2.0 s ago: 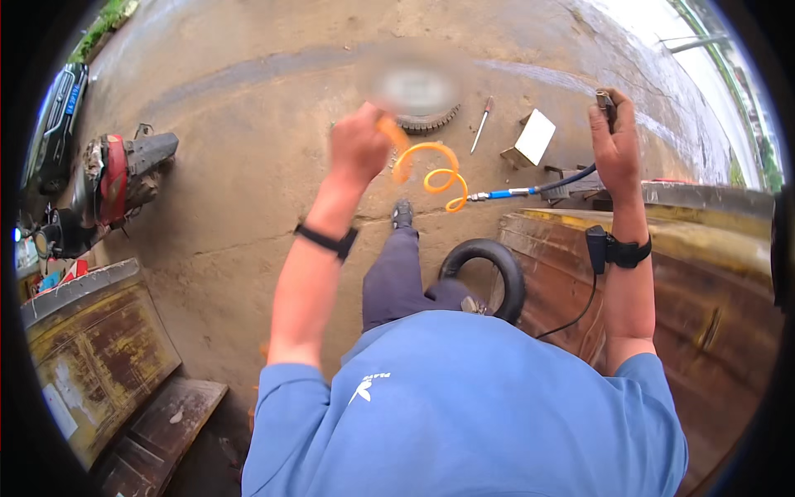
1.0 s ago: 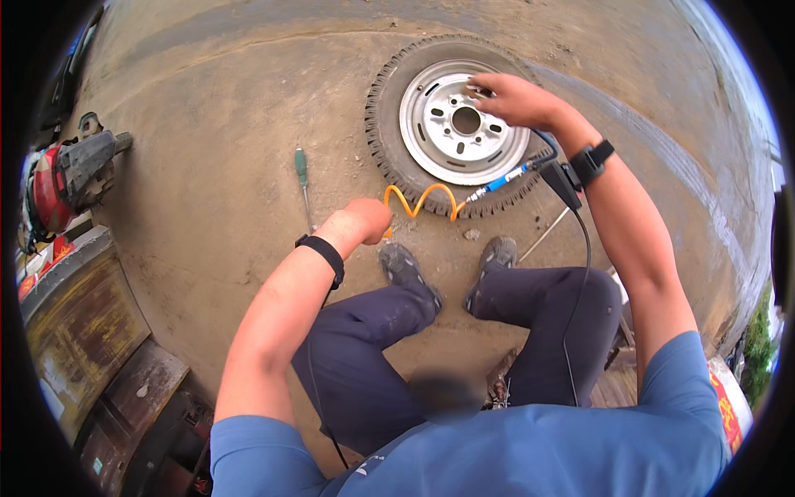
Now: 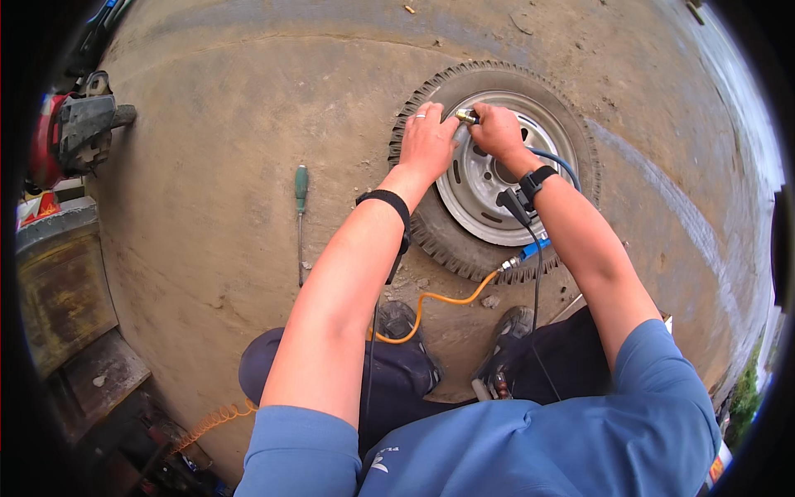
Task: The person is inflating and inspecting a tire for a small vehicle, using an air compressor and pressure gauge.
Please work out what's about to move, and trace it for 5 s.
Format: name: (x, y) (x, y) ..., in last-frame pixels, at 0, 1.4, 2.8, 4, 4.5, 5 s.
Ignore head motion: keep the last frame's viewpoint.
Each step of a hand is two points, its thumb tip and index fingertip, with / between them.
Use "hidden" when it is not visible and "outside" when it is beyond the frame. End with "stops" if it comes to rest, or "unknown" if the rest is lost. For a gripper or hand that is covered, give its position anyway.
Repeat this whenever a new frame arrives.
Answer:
blue tire inflator with pressure gauge: (534, 247) (539, 250) (549, 256) (568, 267) (565, 263) (565, 258)
orange coiled air hose: (435, 297) (435, 297) (435, 297) (467, 352) (468, 350) (468, 344)
left hand: (453, 145)/(453, 126) (471, 124)/(477, 120) (472, 125)/(478, 120) (441, 127)/(453, 101) (448, 68)/(447, 46) outside
right hand: (474, 121)/(477, 119) (491, 134)/(502, 129) (554, 134)/(571, 125) (545, 267)/(547, 277) (541, 262)/(543, 271) (541, 259)/(544, 268)

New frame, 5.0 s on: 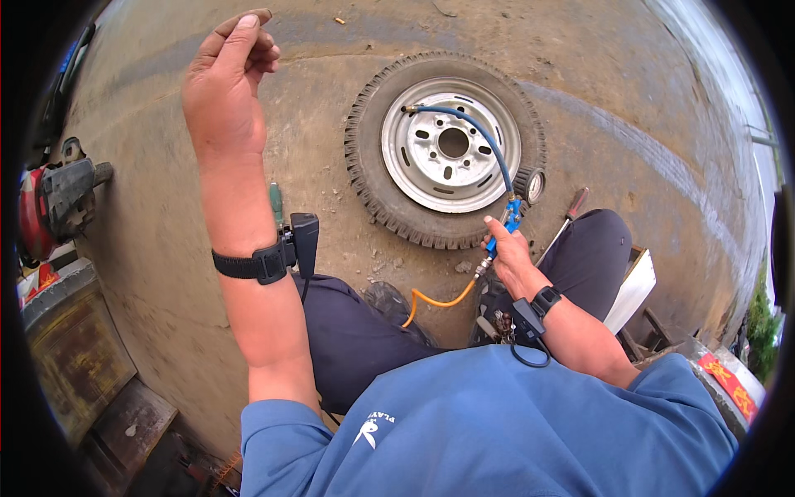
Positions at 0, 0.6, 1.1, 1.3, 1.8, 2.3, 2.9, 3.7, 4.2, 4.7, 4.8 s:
blue tire inflator with pressure gauge: (512, 214) (510, 215) (505, 216) (506, 215) (504, 214) (501, 211) (499, 211) (498, 209) stops
orange coiled air hose: (431, 302) (430, 303) (425, 304) (423, 303) (419, 303) stops
left hand: (243, 24)/(262, 17) (295, 72)/(283, 89) (368, 131)/(357, 118) (367, 130)/(356, 115) (383, 140)/(373, 126) (388, 139)/(381, 121) (382, 130)/(373, 112) (365, 118)/(353, 102) stops
right hand: (489, 219)/(495, 226) (486, 220)/(492, 229) (482, 222)/(489, 230) (482, 221)/(489, 229) (477, 219)/(485, 226) (476, 216)/(485, 225) (474, 214)/(483, 224) (472, 216)/(478, 224) stops

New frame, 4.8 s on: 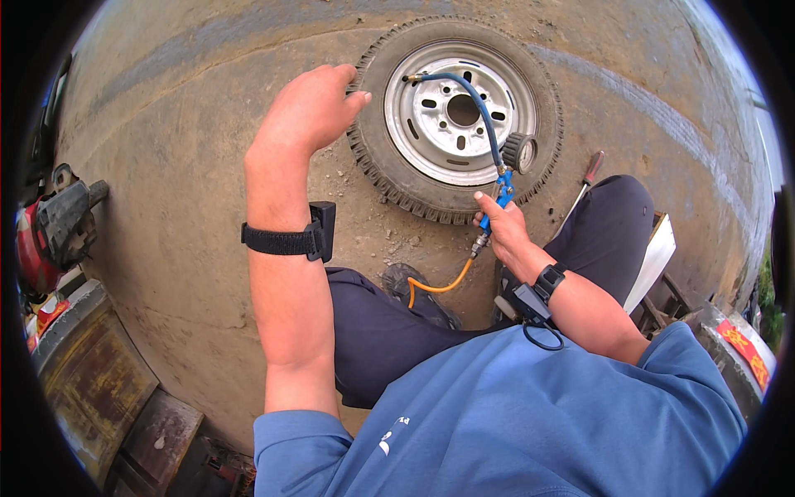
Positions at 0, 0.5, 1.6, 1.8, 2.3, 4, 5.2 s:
blue tire inflator with pressure gauge: (504, 186) (504, 187) (496, 188) (480, 185) (380, 199) (367, 223) (364, 212)
orange coiled air hose: (430, 288) (430, 289) (433, 288) (426, 290) (288, 270) (270, 235) (265, 222)
left hand: (362, 96)/(348, 79) (387, 112)/(375, 94) (481, 234)/(460, 173) (472, 234)/(445, 173) (375, 219)/(358, 195) (342, 224)/(343, 216) (343, 211)/(340, 205)
right hand: (479, 193)/(486, 200) (478, 194)/(485, 201) (483, 188)/(472, 198) (483, 188)/(464, 200) (402, 231)/(395, 228) (522, 80)/(539, 79) (520, 92)/(539, 83)

